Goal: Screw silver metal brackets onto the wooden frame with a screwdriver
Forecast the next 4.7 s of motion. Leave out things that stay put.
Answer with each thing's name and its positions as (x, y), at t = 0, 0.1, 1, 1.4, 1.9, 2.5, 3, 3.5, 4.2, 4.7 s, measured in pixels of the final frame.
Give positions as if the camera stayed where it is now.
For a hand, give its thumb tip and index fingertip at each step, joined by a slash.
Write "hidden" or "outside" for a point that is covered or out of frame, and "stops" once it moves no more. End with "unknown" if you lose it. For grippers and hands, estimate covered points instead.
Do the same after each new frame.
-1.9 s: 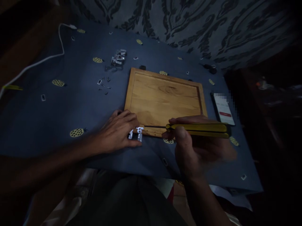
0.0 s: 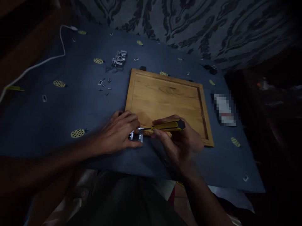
yellow and black screwdriver: (162, 127) (162, 126) (183, 130) (168, 131) (164, 130) (161, 127) (171, 132) (168, 130) (161, 125) (179, 130)
right hand: (154, 126)/(154, 127) (154, 126)/(154, 127) (171, 132)/(170, 129) (158, 130)/(157, 128) (153, 129)/(155, 129) (150, 127)/(154, 129) (160, 130)/(162, 130) (158, 129)/(160, 128) (153, 127)/(153, 126) (170, 131)/(167, 127)

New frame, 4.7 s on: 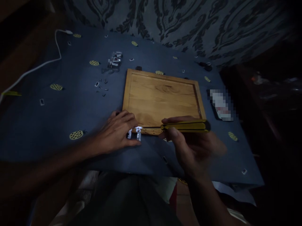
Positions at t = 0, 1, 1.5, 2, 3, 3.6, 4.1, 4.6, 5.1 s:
yellow and black screwdriver: (175, 127) (162, 126) (158, 123) (172, 127) (166, 125) (165, 125) (160, 128) (162, 128) (164, 127)
right hand: (166, 128)/(163, 125) (152, 126)/(151, 126) (151, 126)/(150, 129) (167, 126)/(166, 124) (160, 123)/(160, 123) (159, 125)/(158, 125) (151, 127)/(152, 129) unknown

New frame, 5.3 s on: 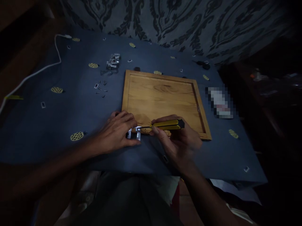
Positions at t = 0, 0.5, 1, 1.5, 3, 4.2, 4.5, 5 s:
yellow and black screwdriver: (161, 126) (163, 127) (160, 126) (159, 123) (179, 126) (163, 128) (163, 130) (164, 136)
right hand: (152, 125)/(153, 127) (153, 126)/(156, 126) (151, 125)/(153, 128) (146, 122)/(151, 120) (162, 124)/(160, 123) (154, 126)/(153, 129) (153, 128)/(152, 131) (153, 134)/(151, 133)

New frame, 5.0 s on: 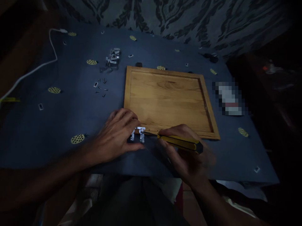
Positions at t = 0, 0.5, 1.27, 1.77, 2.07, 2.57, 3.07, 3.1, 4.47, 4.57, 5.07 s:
yellow and black screwdriver: (172, 140) (174, 148) (173, 147) (172, 145) (172, 145) (170, 145) (171, 145) (171, 145) (155, 101) stops
left hand: (143, 145)/(139, 129) (146, 145)/(141, 130) (124, 102)/(124, 103) unknown
right hand: (159, 137)/(156, 136) (161, 142)/(158, 140) (163, 142)/(160, 140) (164, 142)/(160, 141) (167, 144)/(164, 144) (165, 143)/(162, 140) (164, 142)/(162, 143) (164, 142)/(162, 142) (129, 96)/(128, 98) (116, 97)/(116, 98) (103, 101)/(104, 98)

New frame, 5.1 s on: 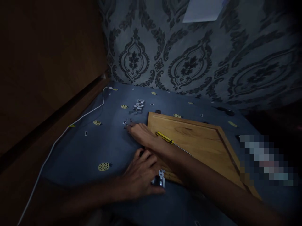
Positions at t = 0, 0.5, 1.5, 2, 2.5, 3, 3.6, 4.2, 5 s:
yellow and black screwdriver: (173, 143) (173, 143) (173, 143) (173, 143) (173, 143) (173, 143) (173, 143) (173, 143) (194, 159)
small metal screw: hidden (149, 142) (161, 173) (160, 173) (160, 173) (159, 173) (160, 173) hidden hidden
left hand: (166, 196)/(159, 172) (164, 191)/(158, 173) (164, 190)/(158, 174) stops
right hand: (127, 136)/(128, 133) (149, 141)/(146, 141) (157, 178)/(166, 174) (155, 177)/(165, 174) (155, 174)/(162, 178) (154, 176)/(164, 179) (153, 178)/(164, 179) (167, 157)/(176, 166) (185, 157)/(197, 159)

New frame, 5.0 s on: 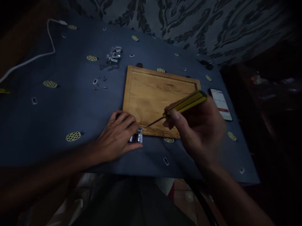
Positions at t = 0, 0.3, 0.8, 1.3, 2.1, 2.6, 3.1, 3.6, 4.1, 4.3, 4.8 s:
yellow and black screwdriver: (176, 110) (168, 125) (168, 126) (164, 127) (159, 127) (157, 129) (162, 138) (166, 139) (163, 137) stops
right hand: (167, 108)/(179, 109) (161, 126)/(168, 121) (159, 129)/(168, 122) (152, 128)/(157, 122) (147, 128)/(151, 127) (146, 132)/(144, 126) (154, 144)/(149, 130) (149, 138)/(150, 131) (159, 141)/(161, 119) (151, 139)/(159, 133) (160, 139)/(158, 126)

